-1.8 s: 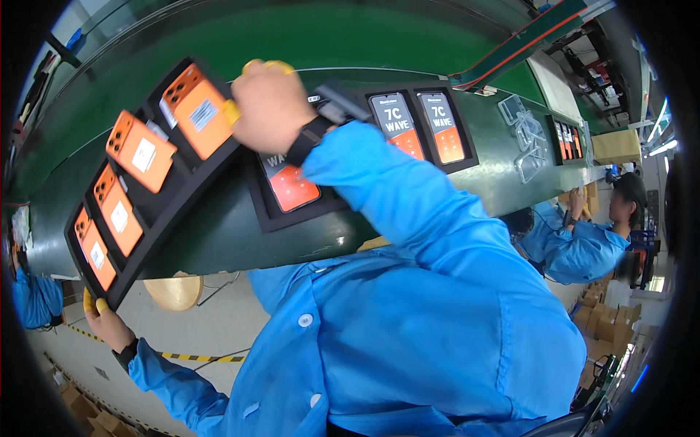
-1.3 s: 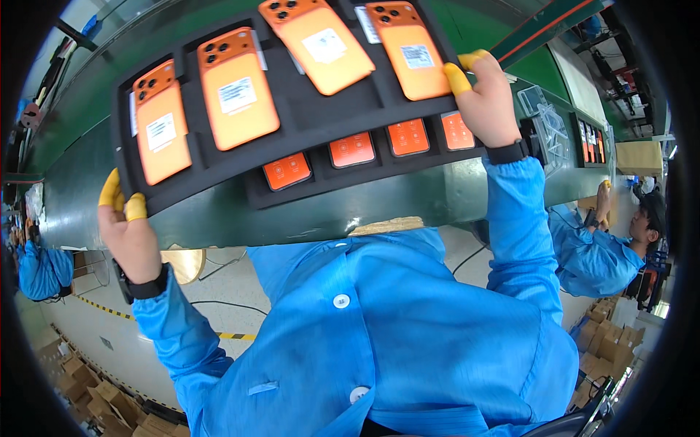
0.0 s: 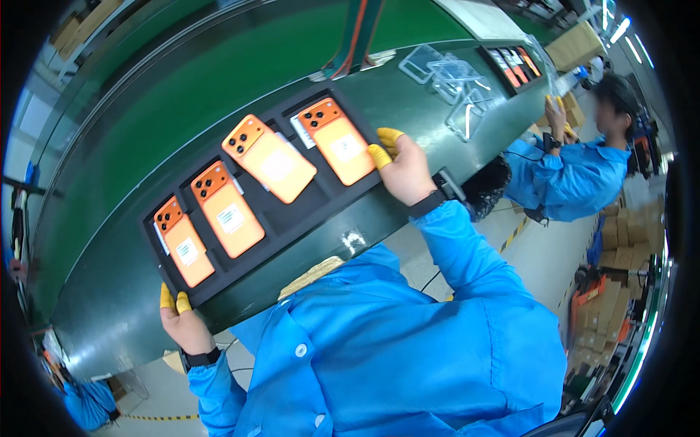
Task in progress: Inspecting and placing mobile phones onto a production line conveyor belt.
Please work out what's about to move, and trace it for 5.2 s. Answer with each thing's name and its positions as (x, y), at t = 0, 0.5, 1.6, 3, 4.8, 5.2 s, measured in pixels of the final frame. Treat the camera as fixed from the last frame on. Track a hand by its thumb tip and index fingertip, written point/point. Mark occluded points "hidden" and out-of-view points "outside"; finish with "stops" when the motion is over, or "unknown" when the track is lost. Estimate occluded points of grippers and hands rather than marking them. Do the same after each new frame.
orange smartphone: (269, 158) (268, 158) (268, 158) (257, 237) (254, 276) (272, 287)
clear phone case: (467, 117) (470, 113) (235, 264) (224, 267) (234, 298) (253, 306)
left hand: (180, 296)/(168, 281) (166, 299)/(160, 286) (209, 270)/(224, 248) (223, 263)/(236, 242) (231, 295)/(246, 276) (250, 304)/(266, 285)
right hand: (372, 148)/(381, 133) (442, 117)/(468, 109) (301, 270)/(294, 252) (295, 210)/(279, 206) (297, 264)/(279, 251) (266, 265)/(259, 261)

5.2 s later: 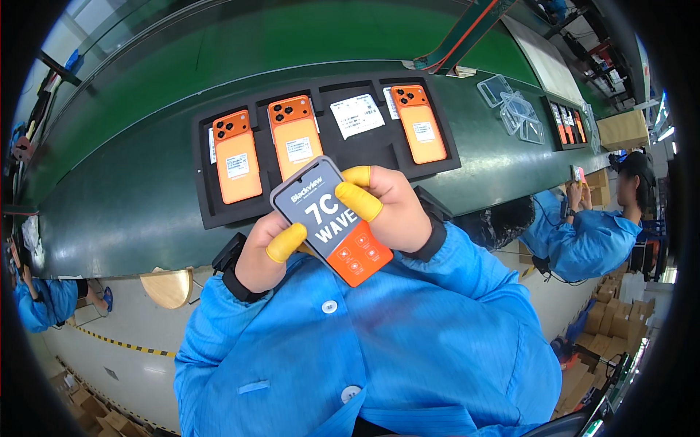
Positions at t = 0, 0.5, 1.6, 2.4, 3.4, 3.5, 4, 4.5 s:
orange smartphone: (331, 221) (295, 187) (286, 199) (296, 206) (287, 203) (287, 201) (287, 195) (289, 196)
clear phone case: (329, 221) (295, 187) (285, 200) (295, 207) (286, 203) (286, 201) (286, 195) (288, 196)
left hand: (303, 230)/(323, 219) (288, 208)/(303, 203) (302, 239)/(302, 223) (294, 234)/(301, 222) (286, 230)/(295, 220) (286, 230)/(294, 219) (292, 225)/(301, 212) (301, 227)/(309, 214)
right hand: (338, 196)/(328, 191) (353, 208)/(352, 229) (345, 219)/(346, 236) (342, 223)/(344, 238) (344, 232)/(348, 248) (344, 233)/(347, 248) (325, 256)/(312, 239) (330, 244)/(316, 237)

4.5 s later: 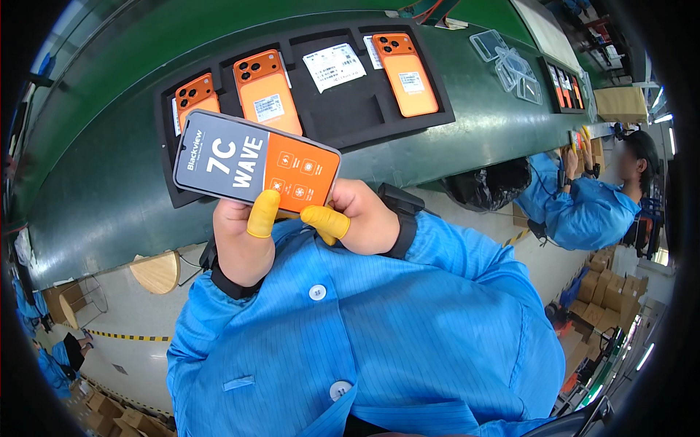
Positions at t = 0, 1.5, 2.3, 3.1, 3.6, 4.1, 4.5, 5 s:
orange smartphone: (256, 163) (298, 172) (333, 83) stops
clear phone case: (256, 163) (298, 172) (333, 83) stops
clear phone case: (529, 90) (529, 90) (529, 90) (530, 91) (557, 102) (397, 126) (331, 158) (298, 149)
left hand: (269, 198)/(280, 181) (225, 163)/(239, 149) (235, 164)/(250, 147) (221, 172)/(231, 158) (241, 159)/(250, 145) (363, 208)/(359, 145) (284, 171)/(295, 145) (250, 158)/(268, 135)
right hand: (306, 215)/(290, 207) (363, 182)/(350, 191) (371, 131)/(364, 114) (510, 96)/(516, 96) (547, 108)/(550, 114) (378, 177)/(389, 168) (374, 107)/(383, 94) (396, 85)/(411, 72)

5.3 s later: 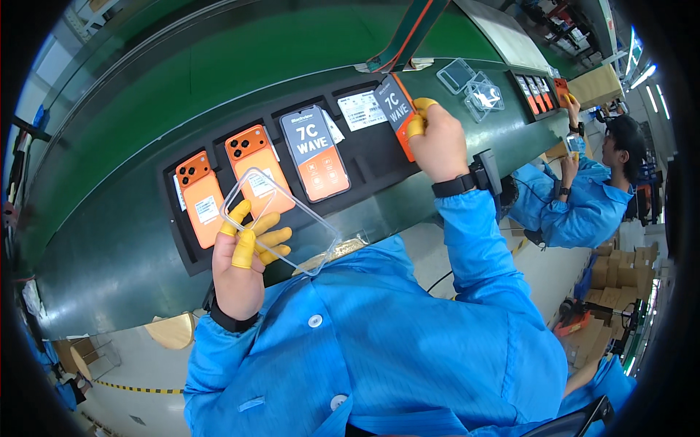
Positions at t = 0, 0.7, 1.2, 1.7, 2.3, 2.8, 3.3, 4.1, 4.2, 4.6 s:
orange smartphone: (399, 115) (326, 225) (325, 233) (328, 235) (322, 235) (305, 232) (301, 239) (296, 244) (295, 242) (296, 239)
clear phone case: (280, 222) (302, 228) (315, 234) (315, 238) (318, 237) (303, 233) (302, 240) (297, 245) (295, 243) (296, 239)
left hand: (245, 231)/(249, 204) (284, 232)/(290, 209) (290, 247)/(296, 223) (288, 249)/(296, 229) (299, 241)/(300, 224) (266, 228)/(273, 212) (285, 247)/(295, 234) (302, 264)/(313, 245) (299, 261)/(308, 243) (308, 265)/(317, 244)
right hand: (417, 124)/(420, 110) (366, 210)/(348, 201) (364, 219)/(348, 208) (368, 218)/(353, 208) (362, 225)/(348, 213) (363, 254)/(356, 241) (357, 262)/(368, 264) (353, 258)/(363, 264) (353, 257)/(360, 265) (356, 243)/(355, 254)

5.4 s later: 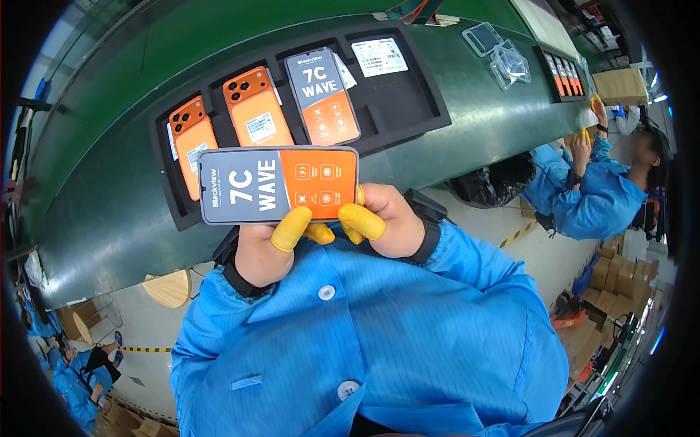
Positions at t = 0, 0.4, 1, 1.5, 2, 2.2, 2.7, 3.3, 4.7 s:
orange smartphone: (279, 185) (284, 185) (282, 185) (304, 186) (306, 198) (305, 209) (331, 152) (396, 71) (389, 75)
clear phone case: (279, 185) (284, 185) (282, 185) (304, 186) (306, 198) (305, 209) (331, 152) (396, 71) (389, 75)
clear phone case: (511, 63) (511, 63) (511, 63) (511, 63) (511, 63) (511, 63) (511, 63) (511, 63) (457, 64)
left hand: (302, 208)/(318, 192) (307, 210)/(322, 196) (297, 206)/(311, 186) (251, 196)/(276, 175) (246, 192)/(266, 173) (250, 188)/(261, 164) (237, 186)/(253, 150) (242, 186)/(254, 168) (277, 204)/(262, 164)
right hand: (343, 211)/(326, 215) (346, 210)/(335, 222) (351, 212)/(344, 228) (356, 210)/(340, 209) (372, 190)/(360, 193) (368, 200)/(358, 203) (405, 153)/(386, 159) (437, 100)/(432, 93) (511, 105)/(508, 109)

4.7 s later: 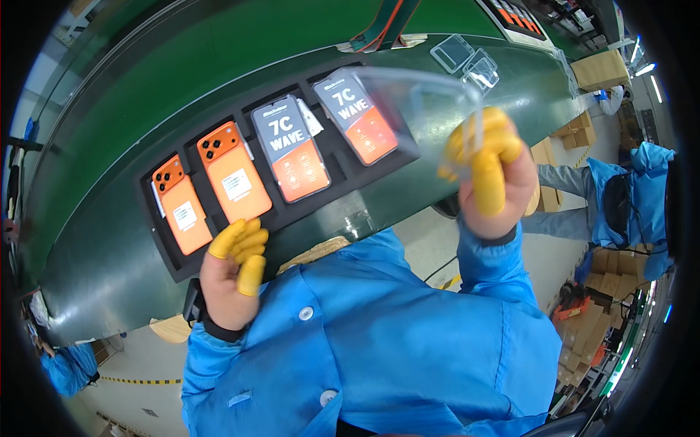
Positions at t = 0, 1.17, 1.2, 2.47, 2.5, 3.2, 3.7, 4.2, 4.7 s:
orange smartphone: (234, 173) (224, 170) (222, 169) (241, 253) (241, 252) (262, 259) (267, 256) (246, 241) (247, 242)
clear phone case: (413, 115) (193, 281) (192, 281) (232, 251) (232, 251) (254, 254) (260, 252) (240, 240) (244, 243)
left hand: (259, 259)/(242, 223) (172, 282)/(186, 249) (171, 283)/(185, 250) (200, 251)/(218, 221) (202, 252)/(218, 222) (241, 251)/(253, 229) (253, 262)/(266, 247) (226, 254)/(242, 236) (230, 255)/(245, 238)
right hand: (473, 151)/(469, 155) (222, 184)/(236, 155) (225, 179)/(238, 151) (274, 238)/(264, 223) (275, 239)/(265, 223) (267, 210)/(257, 198) (274, 216)/(268, 206) (302, 286)/(298, 270) (304, 287)/(318, 270)

